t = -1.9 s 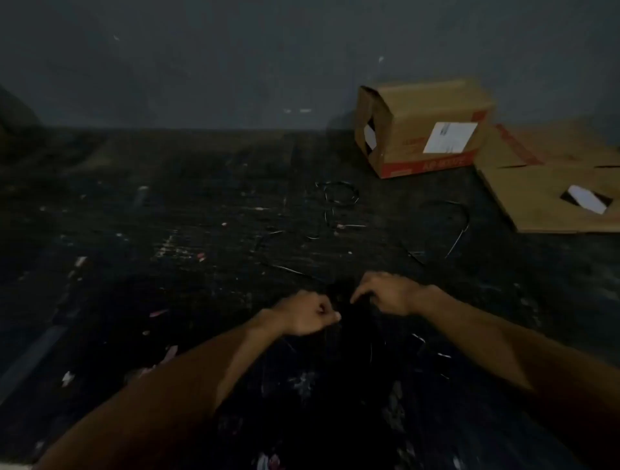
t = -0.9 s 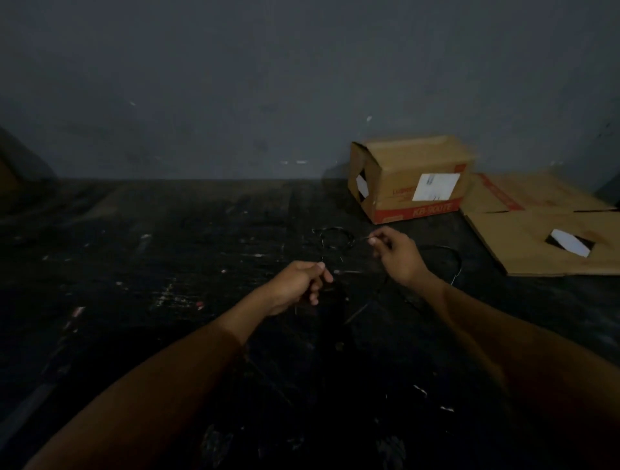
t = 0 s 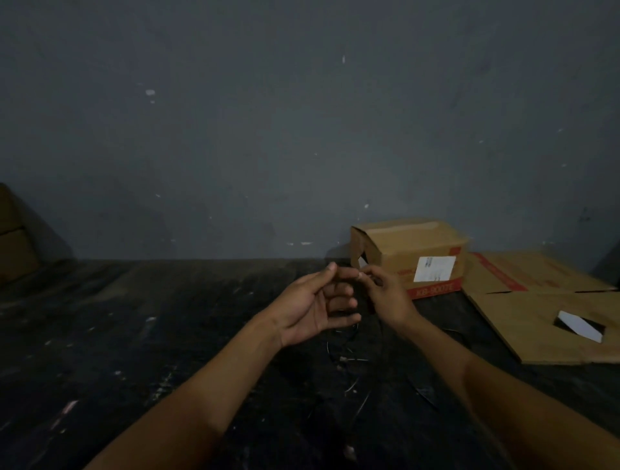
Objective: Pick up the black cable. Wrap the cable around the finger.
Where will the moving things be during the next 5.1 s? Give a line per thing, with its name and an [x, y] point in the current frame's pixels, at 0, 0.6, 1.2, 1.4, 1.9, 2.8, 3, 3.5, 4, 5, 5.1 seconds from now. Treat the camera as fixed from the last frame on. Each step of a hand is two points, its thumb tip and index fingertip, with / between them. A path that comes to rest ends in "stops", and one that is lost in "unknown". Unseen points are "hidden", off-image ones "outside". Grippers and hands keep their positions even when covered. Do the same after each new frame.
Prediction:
black cable: [354, 339] [335, 353] [384, 326] [383, 334] [374, 339] [306, 298] [307, 299] [326, 295] [330, 282] [303, 283] [304, 286]
left hand: [338, 268]/[360, 275] [316, 221]/[333, 212] [324, 268]/[342, 266] [332, 265]/[355, 264] [338, 254]/[370, 253] [307, 236]/[329, 227] [315, 254]/[336, 248] [337, 266]/[360, 262] [337, 246]/[368, 238] [305, 250]/[326, 241] [308, 253]/[330, 248]
right hand: [360, 274]/[351, 278] [319, 315]/[313, 324] [337, 240]/[340, 248] [340, 221]/[341, 227] [360, 236]/[358, 247] [312, 314]/[311, 332] [321, 278]/[326, 296] [343, 222]/[347, 226] [351, 292]/[337, 290] [322, 273]/[327, 289] [324, 265]/[336, 276]

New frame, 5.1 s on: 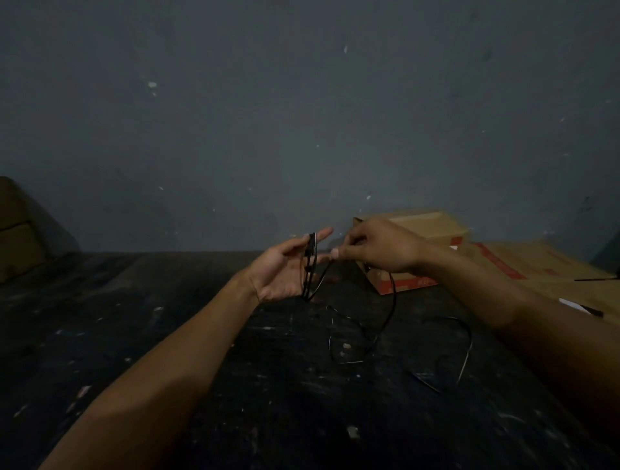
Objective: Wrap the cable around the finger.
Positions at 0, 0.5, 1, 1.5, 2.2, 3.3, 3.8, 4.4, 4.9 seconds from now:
black cable: [310, 271] [321, 283] [319, 255] [308, 245] [314, 275] [309, 248] [304, 261] [313, 279] [311, 251]
left hand: [314, 240]/[334, 235] [329, 257]/[351, 254] [322, 226]/[353, 218] [306, 218]/[328, 208] [317, 246]/[341, 244] [307, 221]/[333, 213] [304, 237]/[324, 231] [317, 255]/[342, 252] [310, 224]/[343, 216]
right hand: [330, 251]/[341, 261] [337, 227]/[339, 226] [342, 285]/[334, 298] [307, 307]/[299, 323] [333, 222]/[337, 222] [305, 307]/[299, 327] [308, 276]/[309, 292] [327, 222]/[331, 222] [329, 293]/[319, 303]

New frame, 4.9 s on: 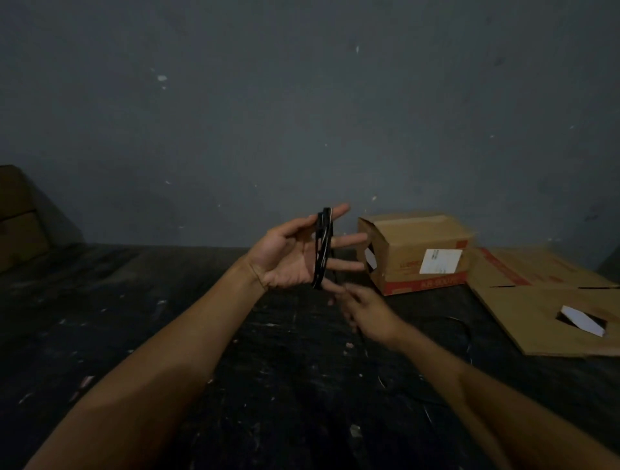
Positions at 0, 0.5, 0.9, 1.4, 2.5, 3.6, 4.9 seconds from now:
black cable: [323, 248] [310, 236] [318, 265] [332, 278] [324, 242] [343, 280] [315, 239]
left hand: [324, 221]/[357, 214] [307, 209]/[330, 203] [322, 241]/[341, 239] [342, 256]/[362, 258] [328, 215]/[350, 209] [354, 256]/[378, 258] [312, 213]/[333, 206]
right hand: [338, 291]/[328, 301] [298, 313]/[292, 334] [325, 267]/[331, 281] [344, 233]/[348, 231] [309, 314]/[299, 335] [368, 208]/[378, 222] [323, 294]/[320, 312]

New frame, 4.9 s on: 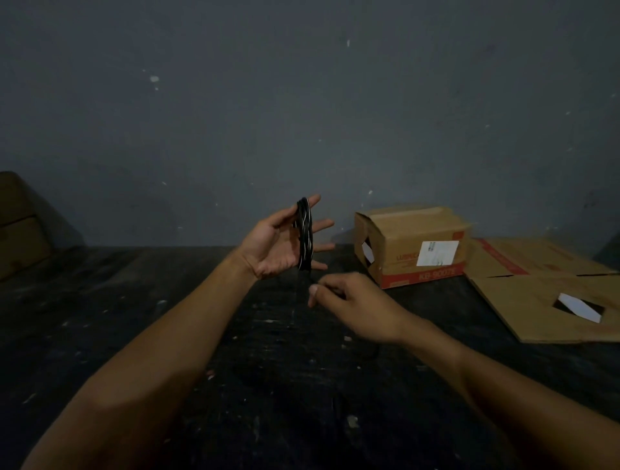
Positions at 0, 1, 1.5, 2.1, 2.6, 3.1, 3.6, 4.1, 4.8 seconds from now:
black cable: [304, 234] [333, 260] [330, 228] [308, 244] [322, 254] [332, 280] [327, 234] [311, 232] [322, 245]
left hand: [301, 208]/[322, 201] [341, 232]/[373, 229] [330, 201]/[361, 193] [306, 218]/[326, 211] [324, 229]/[343, 230] [338, 254]/[363, 254] [328, 204]/[366, 197] [299, 205]/[322, 193] [310, 221]/[328, 206]
right hand: [311, 287]/[310, 305] [370, 197]/[367, 206] [332, 289]/[333, 304] [321, 270]/[321, 289] [329, 229]/[339, 242] [359, 217]/[355, 222] [350, 267]/[333, 255] [318, 275]/[316, 267] [329, 277]/[317, 267]

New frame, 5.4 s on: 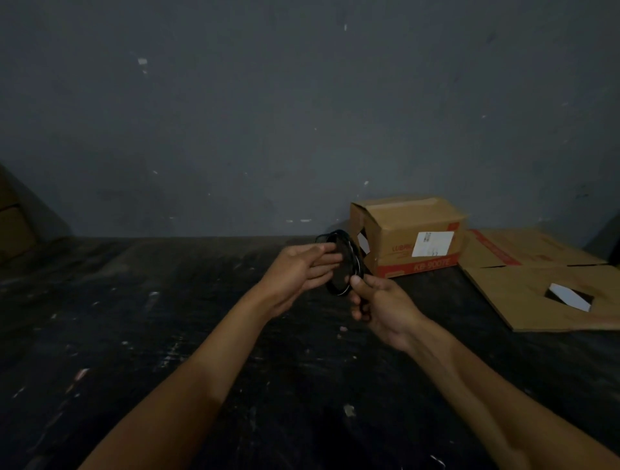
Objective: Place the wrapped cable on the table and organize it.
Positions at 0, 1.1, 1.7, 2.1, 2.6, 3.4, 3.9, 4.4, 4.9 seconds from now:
black cable: [342, 262] [367, 368] [347, 423] [349, 429] [358, 418] [346, 369] [346, 364] [349, 367] [350, 367]
black twist tie: [438, 460] [438, 460] [393, 413] [368, 387] [361, 381] [343, 347] [344, 342] [349, 345] [345, 342]
left hand: [325, 248]/[339, 243] [364, 362]/[365, 364] [338, 386]/[344, 391] [343, 390]/[348, 393] [355, 374]/[355, 388] [335, 348]/[336, 359] [336, 344]/[337, 355] [331, 339]/[337, 343] [340, 350]/[336, 350]
right hand: [350, 279]/[340, 283] [381, 366]/[377, 385] [424, 461]/[427, 453] [376, 398]/[367, 388] [359, 393]/[360, 387] [348, 367]/[354, 364] [348, 374]/[346, 367] [348, 378]/[342, 379] [348, 372]/[338, 367]

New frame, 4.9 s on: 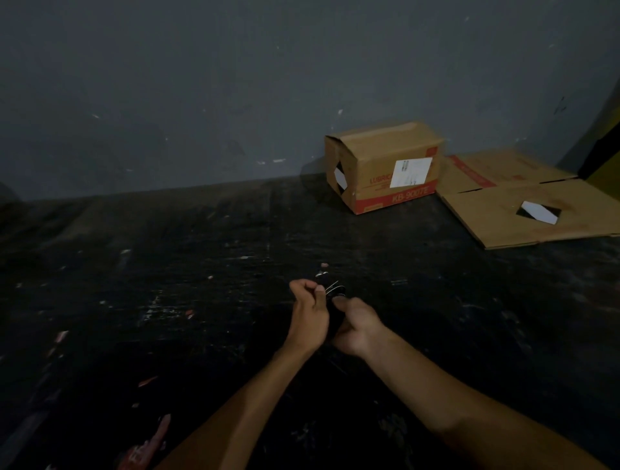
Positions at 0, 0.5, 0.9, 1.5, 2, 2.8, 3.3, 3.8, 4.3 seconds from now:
black cable: [330, 298] [329, 306] [332, 304] [332, 310] [334, 293] [353, 304] [366, 321] [365, 340] [373, 337]
black twist tie: [321, 274] [318, 276] [327, 278] [336, 292] [355, 263] [383, 302] [398, 335] [388, 364] [389, 364]
black twist tie: [441, 382] [441, 382] [441, 382] [441, 382] [441, 382] hidden hidden [416, 342] [367, 305]
left hand: [319, 284]/[315, 284] [314, 289]/[316, 296] [325, 290]/[326, 296] [329, 290]/[330, 298] [332, 287]/[329, 279] [328, 287]/[337, 292] [343, 291]/[350, 308] [345, 309]/[358, 309] [355, 297]/[368, 319]
right hand: [328, 303]/[318, 299] [327, 309]/[324, 308] [337, 286]/[339, 268] [338, 297]/[335, 292] [357, 262]/[356, 263] [382, 302]/[382, 297] [436, 382]/[439, 370] [415, 354]/[414, 339] [368, 308]/[367, 302]

